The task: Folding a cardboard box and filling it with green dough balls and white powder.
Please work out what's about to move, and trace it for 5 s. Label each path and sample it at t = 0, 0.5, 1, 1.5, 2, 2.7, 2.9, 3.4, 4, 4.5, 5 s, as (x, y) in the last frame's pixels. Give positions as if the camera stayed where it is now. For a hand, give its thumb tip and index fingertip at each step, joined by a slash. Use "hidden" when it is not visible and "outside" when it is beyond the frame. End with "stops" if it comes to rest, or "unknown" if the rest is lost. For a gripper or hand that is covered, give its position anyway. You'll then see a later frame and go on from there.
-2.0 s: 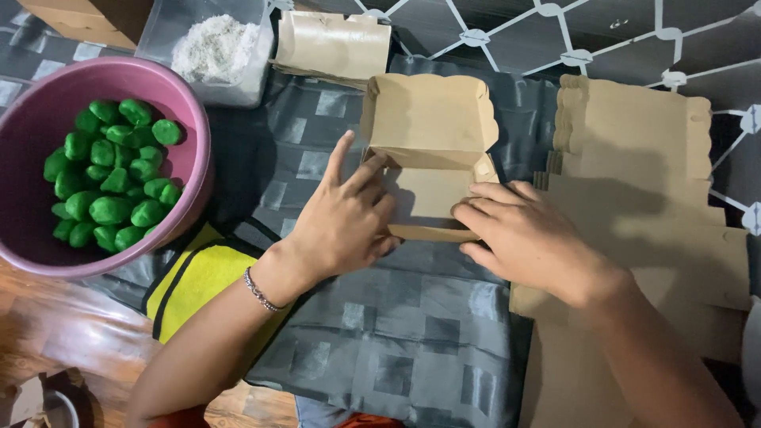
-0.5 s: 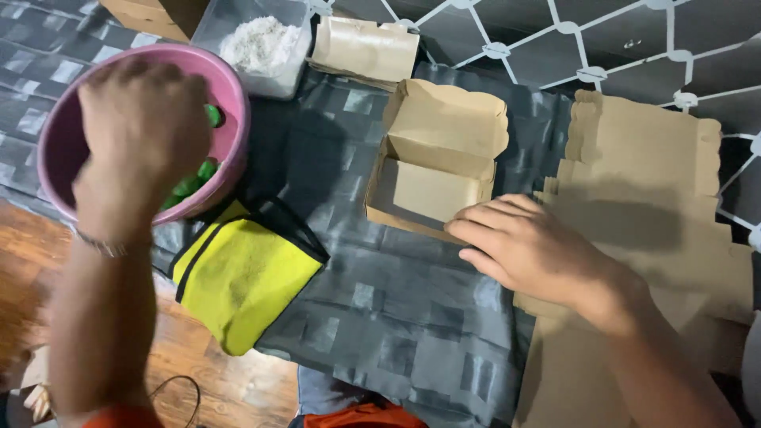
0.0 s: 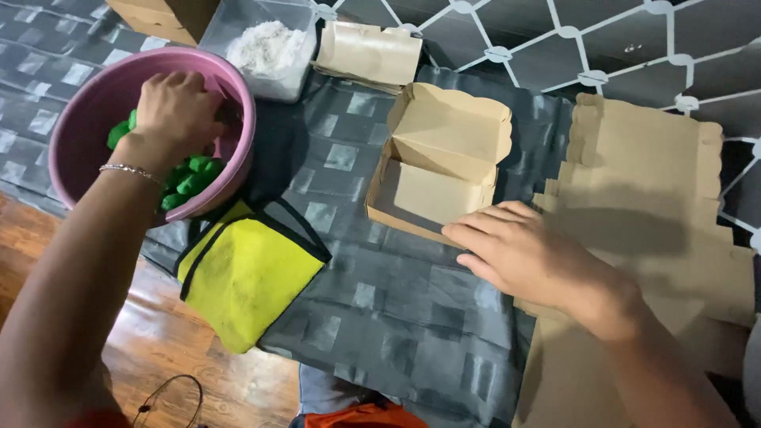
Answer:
open cardboard box: (440, 166) (440, 166) (440, 166) (440, 166) (441, 167) (438, 167) (431, 176) (429, 184) stops
green dough ball: hidden hidden (437, 208) (428, 182) (395, 185) (384, 186) stops
green dough ball: (200, 103) (200, 103) (200, 103) (200, 103) (200, 103) (200, 103) (200, 103) hidden hidden (429, 174) (408, 201)
left hand: (229, 126)/(219, 101) (224, 113)/(194, 130) (420, 220)/(434, 217) (385, 168)/(386, 125) (381, 170)/(388, 123) (381, 170)/(382, 121) (379, 165)/(376, 114) (190, 105)/(177, 122) (245, 77)/(228, 65) (435, 181)/(428, 155) (390, 157)/(384, 128)
right hand: (460, 258)/(450, 236) (463, 260)/(454, 238) (448, 237)/(453, 181) (431, 196)/(424, 177) (401, 193)/(405, 176) (399, 214)/(400, 220) (390, 244)/(384, 225) (448, 266)/(442, 265) (448, 253)/(433, 244) (433, 196)/(431, 162) (416, 207)/(409, 196)

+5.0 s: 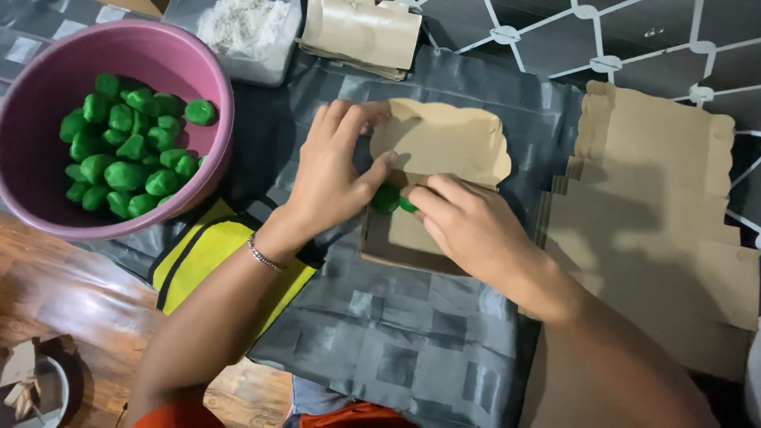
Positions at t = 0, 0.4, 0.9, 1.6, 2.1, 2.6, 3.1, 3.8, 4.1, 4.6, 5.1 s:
green dough ball: (200, 112) (200, 112) (200, 112) (200, 112) (258, 116) (337, 121) (478, 163) (435, 211) (435, 211) (436, 211) (434, 205)
left hand: (390, 155)/(383, 122) (390, 159)/(387, 120) (381, 151)/(385, 123) (323, 83)/(314, 41) (195, 112)/(192, 114) (318, 139)/(335, 78) (438, 147)/(441, 154) (369, 127)/(363, 87) (383, 127)/(373, 89) (384, 124)/(372, 87) (384, 129)/(372, 81)
right hand: (417, 209)/(410, 197) (425, 216)/(423, 194) (436, 205)/(417, 193) (418, 295)/(412, 253) (443, 296)/(432, 267) (440, 237)/(435, 197) (475, 182)/(480, 152) (436, 226)/(445, 209) (443, 220)/(445, 211) (466, 215)/(462, 220) (466, 223)/(463, 222)

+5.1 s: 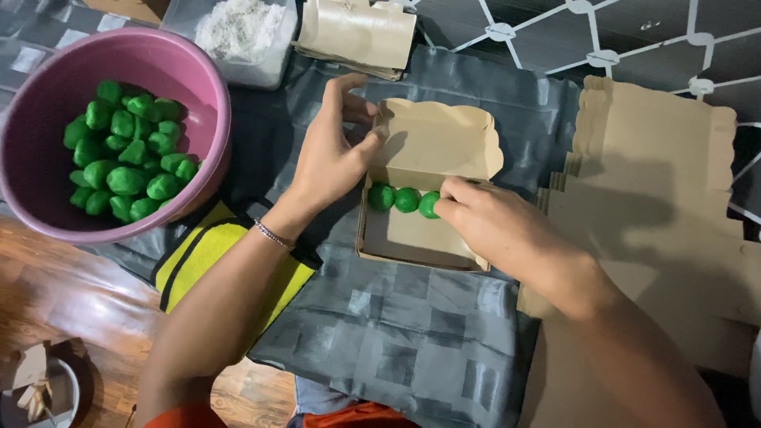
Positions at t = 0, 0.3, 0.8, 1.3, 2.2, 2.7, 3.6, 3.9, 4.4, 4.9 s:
left hand: (379, 130)/(366, 83) (380, 132)/(369, 86) (368, 125)/(356, 74) (170, 159)/(139, 162) (156, 194)/(162, 183) (168, 126)/(146, 116) (402, 168)/(405, 166) (398, 186)/(394, 140) (379, 197)/(397, 150) (395, 203)/(420, 176)
right hand: (462, 222)/(460, 221) (475, 227)/(443, 221) (421, 304)/(448, 264) (461, 274)/(457, 276) (447, 260)/(434, 222) (479, 204)/(477, 181) (464, 223)/(451, 190) (463, 229)/(470, 209) (457, 215)/(461, 207) (497, 220)/(477, 227)

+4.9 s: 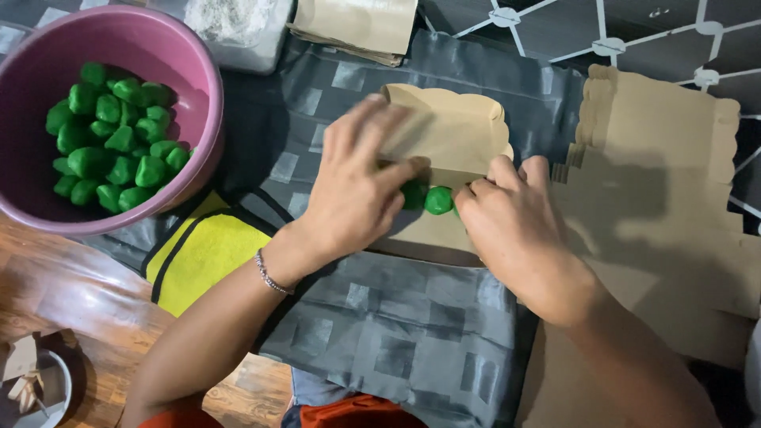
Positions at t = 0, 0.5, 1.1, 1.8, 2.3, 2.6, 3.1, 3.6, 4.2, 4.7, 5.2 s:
green dough ball: hidden hidden hidden hidden hidden hidden hidden hidden (378, 157) (397, 210) (390, 223)
left hand: (396, 192)/(422, 165) (424, 215)/(412, 213) (414, 219)/(422, 209) (404, 173)/(415, 162) (387, 153)/(387, 144) (214, 78)/(212, 70) (127, 151)/(110, 147) (111, 131)/(106, 122) (372, 166)/(370, 141) (355, 149)/(346, 104) (371, 162)/(356, 104)
right hand: (500, 212)/(479, 218) (488, 211)/(476, 207) (483, 207)/(480, 215) (441, 210)/(454, 208) (450, 195)/(453, 200) (406, 261)/(406, 274) (410, 285)/(386, 282) (425, 267)/(441, 267) (405, 223)/(403, 157) (410, 218)/(386, 195) (393, 236)/(395, 213)

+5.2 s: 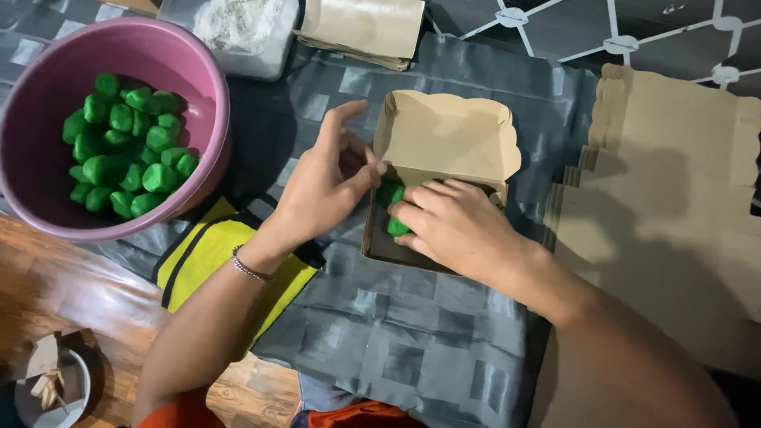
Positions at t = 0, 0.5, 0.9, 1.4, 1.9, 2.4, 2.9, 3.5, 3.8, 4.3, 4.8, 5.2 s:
green dough ball: hidden hidden hidden hidden hidden (420, 179) (438, 229) (415, 228) stops
left hand: (377, 164)/(361, 106) (378, 157)/(363, 108) (370, 162)/(368, 112) (172, 112)/(152, 119) (99, 163)/(71, 170) (424, 186)/(412, 167) (376, 158)/(390, 133) (371, 144)/(387, 118) (371, 142)/(385, 110) (379, 145)/(391, 115) (334, 113)/(341, 110) (117, 160)/(118, 175)
right hand: (400, 238)/(402, 215) (399, 226)/(405, 220) (410, 228)/(414, 238) (430, 264)/(451, 268) (455, 268)/(456, 253) (446, 224)/(432, 166) (443, 249)/(432, 227) (430, 239)/(416, 216) (429, 233)/(412, 213) (430, 227)/(414, 220) (419, 220)/(433, 223) (480, 276)/(456, 286)

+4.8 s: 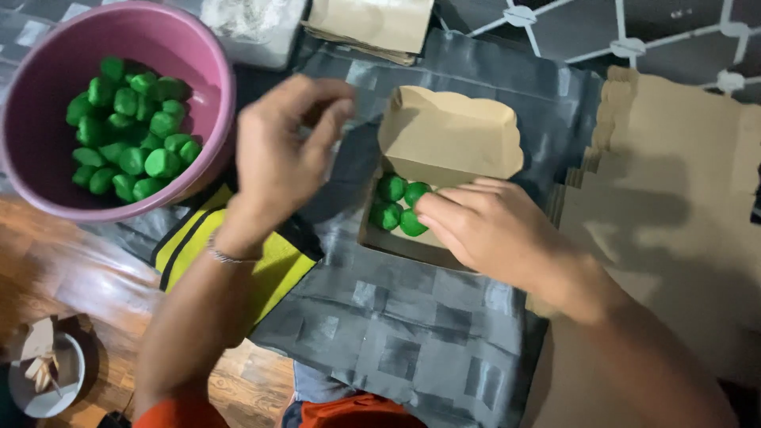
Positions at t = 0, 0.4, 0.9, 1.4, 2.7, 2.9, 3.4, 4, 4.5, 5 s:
green dough ball: hidden hidden hidden (456, 197) (440, 229) (443, 232) (441, 230) (442, 229) (456, 232) (456, 232)
left hand: (344, 103)/(351, 101) (124, 142)/(125, 157) (177, 158)/(159, 169) (431, 201)/(445, 182) (410, 233)/(440, 144) (409, 234)/(437, 144) (410, 234)/(435, 136) (424, 223)/(431, 126) (124, 126)/(85, 126) (212, 99)/(210, 83)
right hand: (424, 215)/(437, 219) (482, 274)/(457, 283) (458, 274)/(463, 254) (457, 231)/(443, 167) (442, 250)/(451, 221) (456, 250)/(463, 230) (452, 249)/(456, 227) (457, 243)/(468, 250) (483, 208)/(505, 230) (487, 190)/(483, 180)

